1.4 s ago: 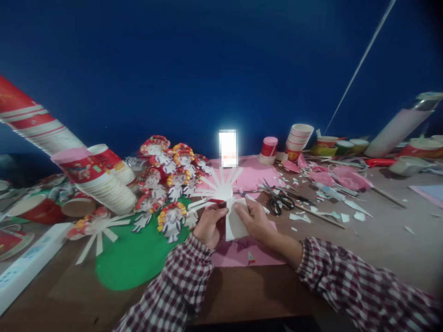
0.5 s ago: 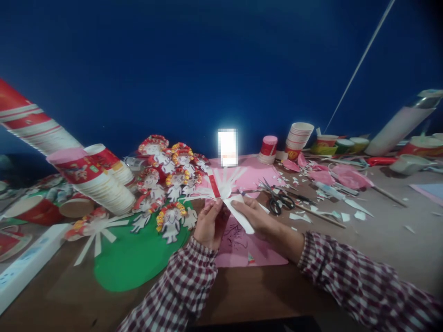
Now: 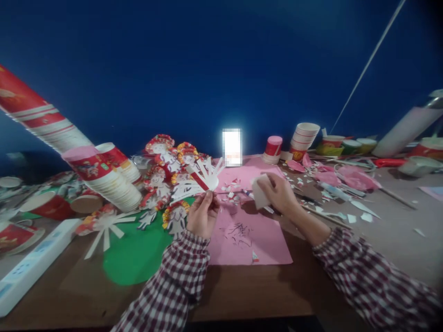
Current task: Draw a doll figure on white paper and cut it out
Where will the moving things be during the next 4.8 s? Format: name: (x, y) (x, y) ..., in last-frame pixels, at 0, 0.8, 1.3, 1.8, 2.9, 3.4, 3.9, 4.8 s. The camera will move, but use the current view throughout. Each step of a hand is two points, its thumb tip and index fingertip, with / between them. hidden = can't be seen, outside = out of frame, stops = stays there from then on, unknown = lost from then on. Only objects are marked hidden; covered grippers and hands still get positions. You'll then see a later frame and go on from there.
paper cup cut into a fan of strips: (210, 182) (244, 190) (243, 189) (243, 191) (241, 192) (243, 196) (245, 196) (259, 181)
left hand: (212, 191)/(208, 193) (251, 203)/(247, 201) (241, 200)/(240, 198) (234, 194)/(235, 195) (236, 191)/(235, 195) (237, 194)/(236, 200) (236, 194)/(236, 198) (228, 191)/(219, 186)
right hand: (258, 184)/(261, 181) (248, 195)/(249, 205) (248, 195)/(246, 203) (244, 197)/(245, 208) (251, 190)/(244, 197) (252, 189)/(247, 198) (251, 194)/(246, 194) (263, 179)/(262, 191)

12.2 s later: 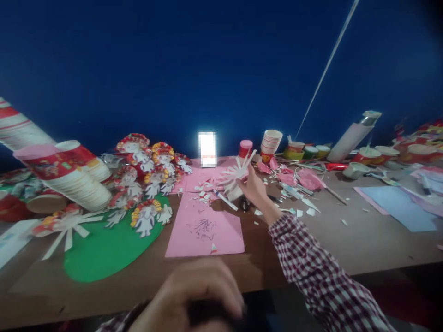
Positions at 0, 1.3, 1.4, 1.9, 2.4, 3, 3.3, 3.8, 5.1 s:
paper cup cut into a fan of strips: (239, 173) (216, 183) stops
white paper piece: (235, 193) (235, 193) (235, 193) (230, 191) (197, 218) (194, 225) (194, 225) (195, 229) (197, 235)
paper doll body cutout: (144, 226) (144, 226) (144, 226) (144, 226) (144, 226) (144, 226) (144, 226) (144, 226) (178, 222)
right hand: (239, 180)/(248, 165) (244, 187)/(246, 183) (247, 185)/(249, 181) (230, 193)/(230, 192) (198, 234)/(202, 234) (198, 238)/(197, 230) (199, 238)/(200, 230) (201, 236)/(199, 226) (200, 218)/(195, 218)

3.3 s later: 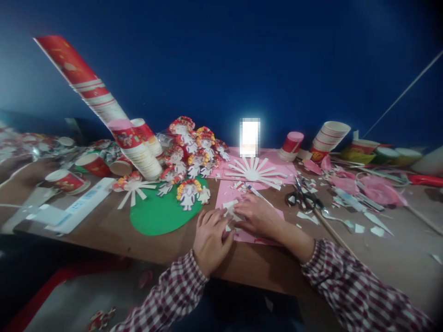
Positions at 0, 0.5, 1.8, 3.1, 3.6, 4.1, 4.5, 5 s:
white paper piece: (231, 211) (232, 215) (234, 221) stops
paper doll body cutout: (188, 200) (188, 200) (218, 204) (235, 207) (245, 197) (242, 198) stops
left hand: (231, 229)/(233, 218) (182, 203)/(175, 198) (210, 209)/(206, 204) (225, 201)/(221, 196) (253, 190)/(247, 190) (249, 191)/(246, 193) stops
right hand: (235, 224)/(236, 217) (237, 223)/(235, 212) (240, 206)/(234, 204) (244, 202)/(242, 195) (252, 191)/(252, 184) (250, 192)/(250, 185) (248, 193)/(249, 188) (247, 193)/(248, 188)

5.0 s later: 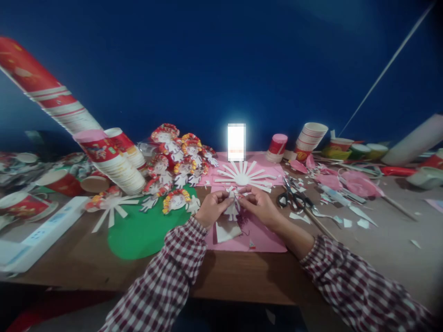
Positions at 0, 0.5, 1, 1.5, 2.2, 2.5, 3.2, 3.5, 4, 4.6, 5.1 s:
paper doll body cutout: (233, 206) (237, 207) (236, 208) (228, 201) (218, 196) (220, 211) (227, 219) (227, 217) (226, 218) (226, 219) (227, 221)
left hand: (237, 199)/(235, 200) (239, 198)/(238, 198) (239, 198)/(238, 200) (228, 190)/(225, 193) (219, 188)/(217, 192) (220, 202)/(216, 201) (220, 211)/(222, 208) (223, 224)/(224, 214) (229, 238)/(231, 232) (230, 242)/(234, 233) (230, 245)/(233, 232)
right hand: (239, 199)/(239, 194) (241, 199)/(240, 193) (242, 199)/(240, 192) (237, 201)/(237, 198) (233, 219)/(233, 218) (232, 234)/(231, 227) (233, 234)/(235, 221) (232, 234)/(236, 222) (230, 233)/(235, 222) (231, 232)/(233, 220) (234, 231)/(230, 216)

